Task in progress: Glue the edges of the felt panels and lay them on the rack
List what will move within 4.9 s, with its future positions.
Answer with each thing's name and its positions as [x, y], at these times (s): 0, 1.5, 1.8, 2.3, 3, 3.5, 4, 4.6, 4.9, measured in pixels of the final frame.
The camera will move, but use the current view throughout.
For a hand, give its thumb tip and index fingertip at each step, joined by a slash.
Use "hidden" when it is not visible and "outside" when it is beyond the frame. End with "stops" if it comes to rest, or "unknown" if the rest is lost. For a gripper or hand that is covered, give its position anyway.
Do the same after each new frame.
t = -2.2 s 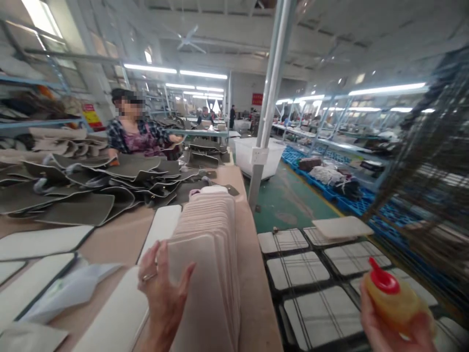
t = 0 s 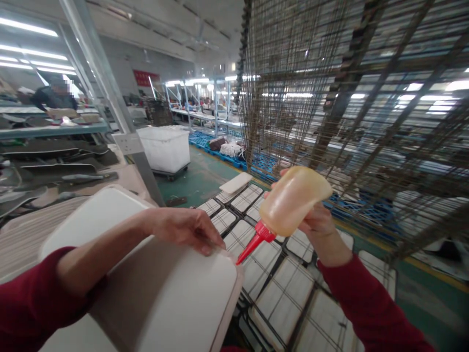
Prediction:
cream felt panel: [158, 288] [149, 269] [158, 263] [164, 261] [166, 257] [171, 248] [180, 247] [183, 249] [179, 251]
glue bottle with red nozzle: [292, 202] [299, 204] [304, 203] [305, 209] [306, 216] [310, 216] [309, 216] [289, 205] [276, 203]
left hand: [218, 261]/[231, 264] [207, 226]/[221, 232] [211, 219]/[225, 223] [213, 216]/[225, 217] [206, 209]/[220, 208] [203, 202]/[215, 200] [195, 196]/[204, 189] [190, 200]/[194, 192] [185, 199]/[190, 191]
right hand: [305, 209]/[286, 174] [311, 215]/[302, 176] [316, 213]/[303, 173] [316, 218]/[304, 176] [319, 228]/[307, 188] [319, 226]/[310, 185] [310, 223]/[323, 199] [290, 210]/[300, 195] [276, 207]/[285, 195]

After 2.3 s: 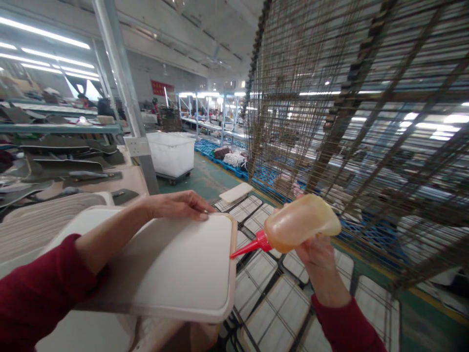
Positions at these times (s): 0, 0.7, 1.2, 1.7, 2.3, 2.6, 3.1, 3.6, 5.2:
cream felt panel: [158, 262] [160, 258] [166, 250] [175, 251] [177, 253] [174, 255] [170, 256] [169, 252] [179, 234]
glue bottle with red nozzle: [299, 223] [300, 230] [304, 230] [304, 230] [284, 218] [272, 215] [255, 212] [251, 216] [249, 227]
left hand: [210, 221]/[221, 224] [203, 215]/[217, 215] [201, 207]/[213, 206] [195, 201]/[204, 195] [189, 204]/[194, 197] [184, 203]/[190, 196] [181, 200]/[186, 195] [179, 198]/[182, 193] [176, 185]/[181, 181]
right hand: [308, 231]/[300, 190] [312, 242]/[303, 203] [312, 240]/[306, 200] [304, 237]/[319, 214] [285, 223]/[296, 209] [272, 218]/[281, 207] [256, 216]/[261, 207] [251, 220]/[260, 201] [250, 235]/[256, 203]

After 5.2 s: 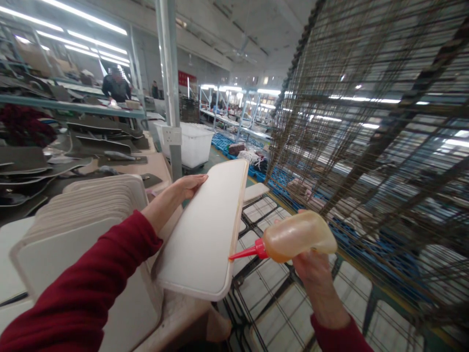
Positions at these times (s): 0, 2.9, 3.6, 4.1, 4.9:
cream felt panel: [208, 227] [231, 200] [250, 208] [233, 218] [237, 233]
glue bottle with red nozzle: [297, 237] [260, 234] [276, 229] [301, 250] [381, 224]
left hand: [209, 179]/[214, 176] [212, 191]/[215, 191] [247, 196]/[246, 183] [248, 206]/[250, 204] [249, 218]/[264, 215]
right hand: [304, 246]/[301, 211] [269, 237]/[262, 230] [288, 230]/[278, 225] [316, 251]/[306, 246] [393, 234]/[388, 222]

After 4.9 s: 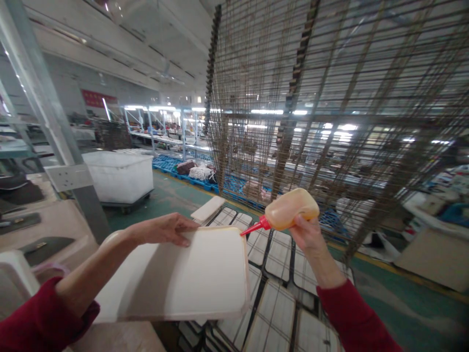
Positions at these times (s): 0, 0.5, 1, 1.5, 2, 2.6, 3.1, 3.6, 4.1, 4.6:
cream felt panel: [180, 274] [177, 275] [175, 275] [174, 269] [173, 267] [173, 270] [176, 272] [170, 274] [159, 277] [143, 277]
glue bottle with red nozzle: [290, 209] [295, 218] [298, 225] [297, 227] [298, 226] [298, 228] [288, 227] [270, 225] [249, 220] [231, 216]
left hand: [190, 250]/[208, 238] [188, 248]/[209, 239] [184, 245]/[205, 239] [181, 242]/[203, 235] [181, 238]/[197, 235] [180, 238]/[196, 231] [178, 243]/[193, 234] [170, 244]/[183, 238] [157, 242]/[169, 239] [137, 243]/[149, 236]
right hand: [296, 216]/[295, 205] [302, 226]/[295, 210] [307, 234]/[294, 211] [307, 236]/[293, 208] [305, 234]/[295, 209] [301, 234]/[304, 224] [290, 231]/[294, 224] [270, 229]/[275, 218] [249, 224]/[254, 215] [229, 217]/[235, 212]

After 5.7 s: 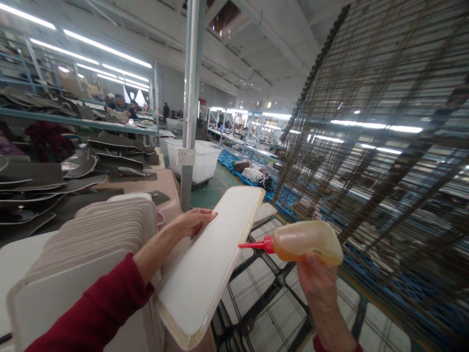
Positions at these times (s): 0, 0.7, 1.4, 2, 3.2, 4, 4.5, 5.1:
cream felt panel: [214, 254] [219, 251] [221, 244] [219, 236] [231, 255] [225, 255] [227, 255] [236, 254]
glue bottle with red nozzle: [305, 242] [306, 253] [302, 260] [302, 269] hidden [287, 248] [271, 263] [295, 240]
left hand: [221, 217]/[219, 219] [221, 215]/[222, 217] [222, 215]/[219, 212] [220, 210]/[219, 210] [236, 228]/[239, 222] [228, 230]/[231, 221] [227, 231]/[230, 223] [236, 232]/[239, 224]
right hand: [306, 247]/[320, 226] [305, 258]/[312, 244] [303, 267]/[305, 252] [301, 277]/[301, 255] unknown

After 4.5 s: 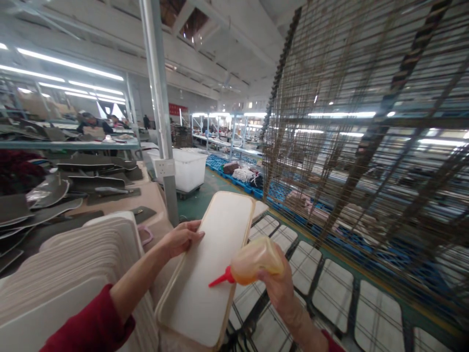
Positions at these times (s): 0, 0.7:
cream felt panel: [211, 262] [222, 259]
glue bottle with red nozzle: [254, 261] [275, 235]
left hand: [209, 237]/[213, 228] [220, 237]/[224, 228]
right hand: [260, 260]/[269, 238] [269, 246]/[282, 230]

